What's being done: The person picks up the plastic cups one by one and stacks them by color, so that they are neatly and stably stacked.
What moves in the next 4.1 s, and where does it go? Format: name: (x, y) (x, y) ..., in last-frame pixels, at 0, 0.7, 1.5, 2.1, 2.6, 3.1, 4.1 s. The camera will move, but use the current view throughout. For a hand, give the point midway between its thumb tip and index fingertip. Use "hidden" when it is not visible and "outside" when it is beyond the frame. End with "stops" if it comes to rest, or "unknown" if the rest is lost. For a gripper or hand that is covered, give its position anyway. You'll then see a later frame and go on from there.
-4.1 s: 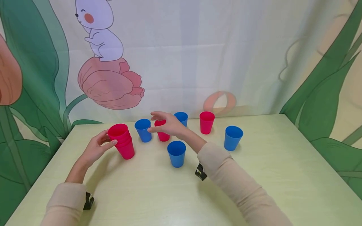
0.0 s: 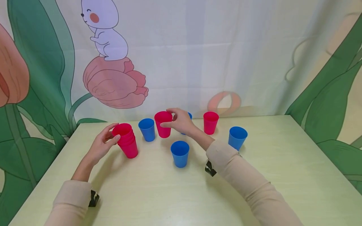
red plastic cup: (163, 124) (157, 121) (144, 113) (134, 110) (126, 112) (123, 117) (122, 125)
right hand: (166, 117) (160, 113) (149, 106) (139, 103) (132, 105) (129, 109) (128, 117)

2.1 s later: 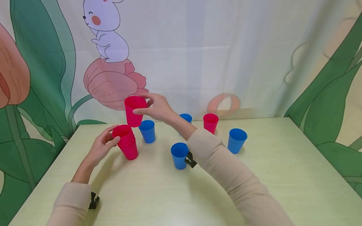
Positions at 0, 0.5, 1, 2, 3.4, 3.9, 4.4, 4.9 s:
red plastic cup: (135, 111) (127, 113) (124, 118) (122, 127) (123, 131) stops
right hand: (140, 104) (133, 107) (129, 110) (129, 119) (138, 118) (152, 115) (169, 114) (184, 116)

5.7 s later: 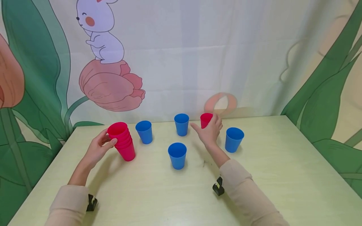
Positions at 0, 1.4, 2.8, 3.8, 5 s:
red plastic cup: (206, 122) (207, 122) (201, 122) (188, 119) (158, 109)
right hand: (202, 117) (206, 118) (200, 117) (187, 113) (160, 102)

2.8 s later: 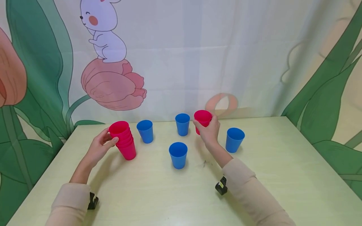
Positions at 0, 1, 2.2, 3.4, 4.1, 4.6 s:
red plastic cup: (203, 121) (190, 118) (161, 107) (135, 107) (123, 111) (118, 115)
right hand: (201, 116) (189, 112) (162, 102) (138, 100) (126, 105) (122, 109)

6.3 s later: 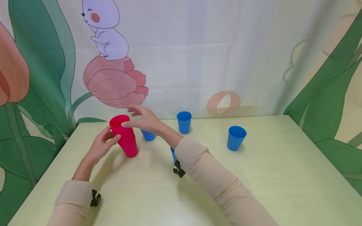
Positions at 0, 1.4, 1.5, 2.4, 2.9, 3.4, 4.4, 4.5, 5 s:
blue plastic cup: (173, 154) (173, 154) (173, 154) (173, 154) (173, 154) (182, 152) (188, 148) (190, 146) (201, 136)
left hand: (125, 128) (129, 132) (135, 133) (174, 145) (180, 143) (180, 144) (186, 141) (187, 139) (197, 129)
right hand: (129, 115) (184, 122) (188, 124) (220, 137) (235, 133) (233, 131) (233, 134) stops

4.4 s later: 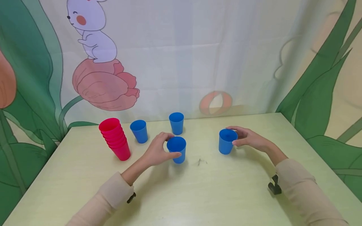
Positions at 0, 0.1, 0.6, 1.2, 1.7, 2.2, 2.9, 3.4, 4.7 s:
blue plastic cup: (177, 150) (179, 148) (189, 138) (204, 128) (216, 124) (223, 126) (226, 130) (228, 135) (228, 137)
left hand: (178, 142) (179, 140) (188, 130) (201, 122) (212, 119) (218, 119) (222, 123) (224, 127) (203, 125)

